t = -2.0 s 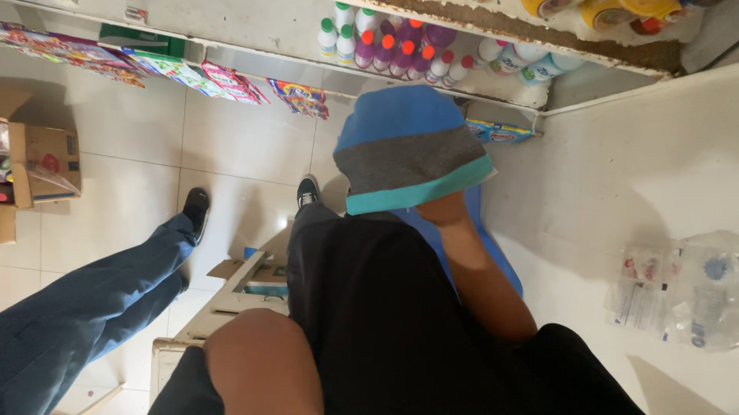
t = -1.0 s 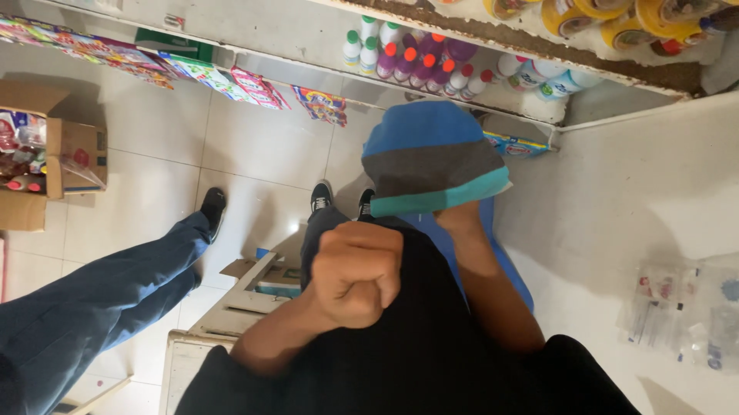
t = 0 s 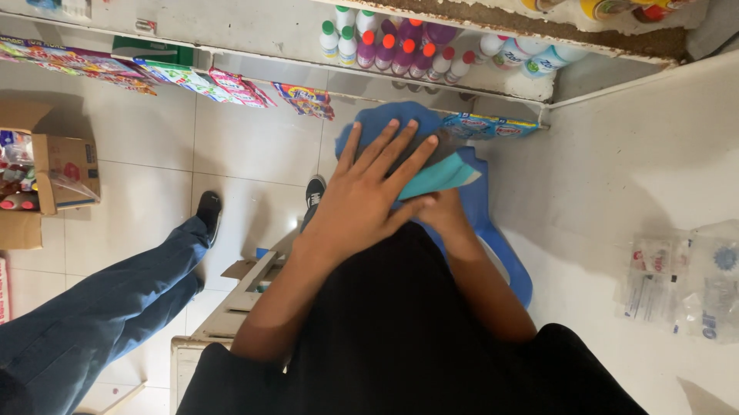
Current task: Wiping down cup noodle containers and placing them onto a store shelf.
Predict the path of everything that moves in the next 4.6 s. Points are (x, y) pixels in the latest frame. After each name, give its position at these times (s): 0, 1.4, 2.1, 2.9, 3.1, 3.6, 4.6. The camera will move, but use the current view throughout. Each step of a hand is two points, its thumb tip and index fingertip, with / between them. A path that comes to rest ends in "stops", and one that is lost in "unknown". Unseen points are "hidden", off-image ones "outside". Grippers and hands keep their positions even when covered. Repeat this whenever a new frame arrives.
blue, gray and teal striped cloth: (418, 148) (367, 177) (382, 130) (390, 150) (385, 147) (387, 131) (382, 154)
orange-lidded white Cup Noodles container: hidden (406, 166) (420, 176) (455, 151) (445, 147) (439, 148) (423, 152)
left hand: (434, 209)/(429, 136) (362, 125)/(381, 126) (391, 134)/(404, 142) (395, 167)/(404, 135) (373, 137)/(390, 146) (432, 197)/(438, 145) (369, 141)/(389, 112)
right hand: (367, 175)/(412, 109) (389, 205)/(430, 129) (428, 223)/(425, 161) (492, 156)/(452, 114) (439, 183)/(459, 131) (393, 180)/(435, 122) (384, 197)/(446, 124)

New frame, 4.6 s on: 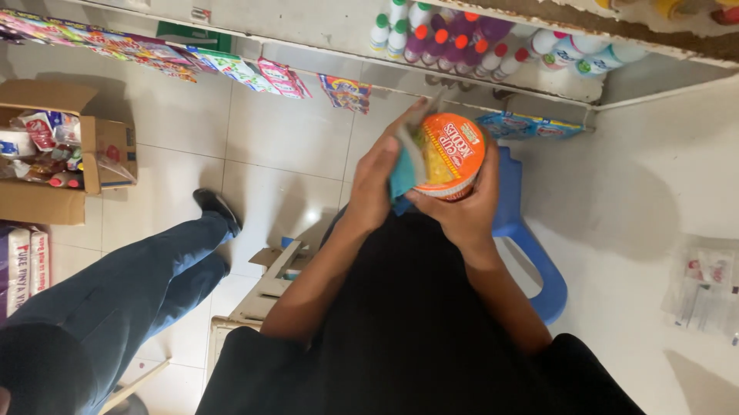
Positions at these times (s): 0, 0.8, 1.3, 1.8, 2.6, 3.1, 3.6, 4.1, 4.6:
blue, gray and teal striped cloth: (408, 156) (403, 157) (385, 192) (387, 191) (388, 156) (374, 145) (374, 152) (376, 144) (369, 150)
orange-lidded white Cup Noodles container: (448, 156) (445, 145) (420, 146) (428, 155) (437, 157) (436, 148) (444, 152) (445, 144) (438, 146)
left hand: (396, 143)/(417, 115) (395, 159)/(401, 107) (366, 168)/(381, 101) (366, 166)/(389, 105) (410, 186)/(392, 112) (384, 177)/(380, 103) (385, 173)/(397, 109) (381, 173)/(396, 111) (374, 170)/(388, 110)
right hand: (407, 198)/(472, 129) (417, 202)/(459, 140) (401, 211)/(458, 124) (401, 212)/(451, 140) (405, 202)/(459, 134) (401, 204)/(444, 140) (411, 205)/(461, 134) (403, 191)/(462, 130) (393, 187)/(457, 126)

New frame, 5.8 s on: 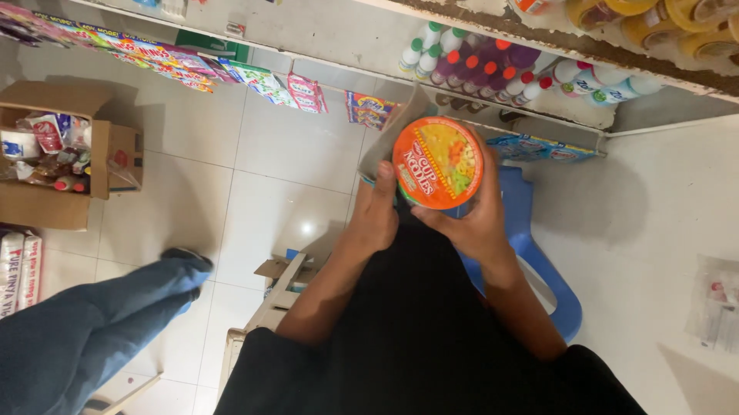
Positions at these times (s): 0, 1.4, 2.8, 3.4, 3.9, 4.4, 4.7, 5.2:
blue, gray and teal striped cloth: (387, 144) (395, 146) (410, 157) (409, 157) (405, 154) (405, 157) (407, 158) (412, 157)
orange-lidded white Cup Noodles container: (438, 164) (452, 158) (470, 145) (470, 154) (466, 154) (468, 156) (472, 155) (477, 152)
left hand: (388, 164)/(408, 119) (396, 175)/(418, 130) (416, 182)/(431, 124) (414, 182)/(430, 126) (412, 179)/(431, 126) (415, 181)/(430, 122) (417, 180)/(431, 119) (411, 173)/(427, 118)
right hand: (408, 211)/(466, 133) (418, 209)/(482, 139) (426, 200)/(484, 144) (423, 198)/(500, 141) (435, 208)/(483, 148) (434, 204)/(507, 138) (433, 202)/(516, 138) (437, 193)/(518, 135)

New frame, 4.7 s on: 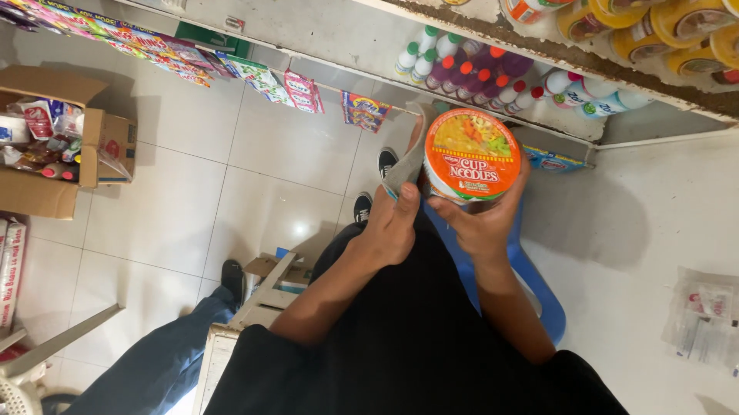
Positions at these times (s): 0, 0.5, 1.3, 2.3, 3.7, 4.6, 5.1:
blue, gray and teal striped cloth: (406, 159) (411, 159) (396, 147) (409, 138) (396, 154) stops
orange-lidded white Cup Noodles container: (471, 157) (477, 155) (466, 146) (466, 131) outside outside outside
left hand: (415, 181)/(430, 121) (410, 174)/(427, 120) (385, 157)/(414, 117) (402, 143)/(434, 116) (371, 154)/(405, 146) (374, 149)/(404, 144) (379, 153)/(403, 146)
right hand: (432, 203)/(515, 140) (436, 195)/(517, 138) (438, 187)/(494, 133) (480, 154)/(494, 116) outside (504, 8)/outside (520, 4)/outside

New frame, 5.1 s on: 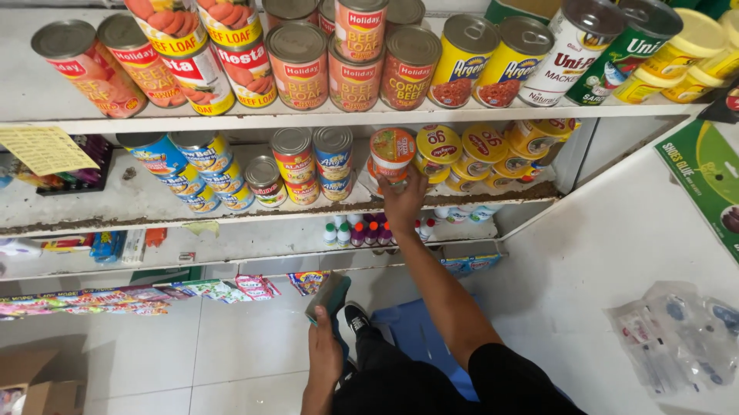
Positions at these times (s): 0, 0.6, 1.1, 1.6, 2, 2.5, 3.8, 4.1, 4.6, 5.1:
blue, gray and teal striped cloth: (330, 300) (330, 298) (327, 302) (287, 325) (199, 389) outside outside outside outside outside
left hand: (317, 309)/(336, 294) (315, 307)/(338, 297) (311, 311)/(333, 302) (256, 342)/(281, 322) (143, 407)/(181, 373) outside outside outside outside outside
right hand: (379, 179)/(406, 162) (383, 177)/(407, 159) (383, 181)/(412, 163) (299, 275)/(314, 237) (205, 372)/(194, 329) outside outside outside outside outside

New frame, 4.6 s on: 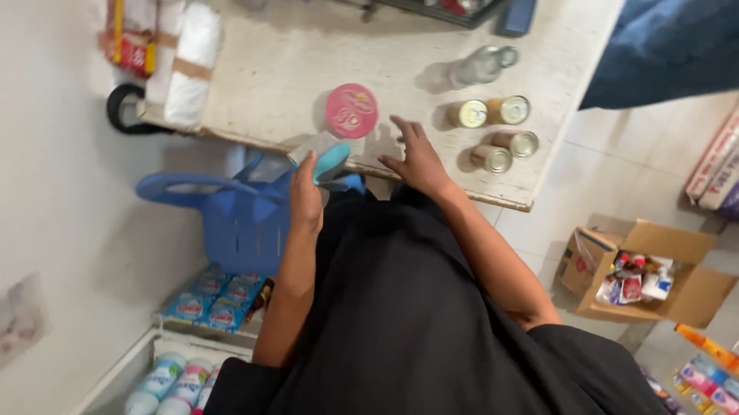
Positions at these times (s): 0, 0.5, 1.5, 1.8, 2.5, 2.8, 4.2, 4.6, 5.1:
blue, gray and teal striped cloth: (323, 158) (340, 149) (652, 354) outside outside outside hidden hidden hidden
pink-lidded Lucky Me noodle cup: (351, 111) (407, 114) (512, 261) (572, 384) outside outside outside outside hidden
left hand: (312, 152)/(314, 152) (324, 134)/(322, 134) (646, 361)/(668, 361) outside outside outside unknown
right hand: (379, 163)/(390, 117) (395, 142)/(408, 110) (607, 332)/(645, 304) outside outside outside unknown

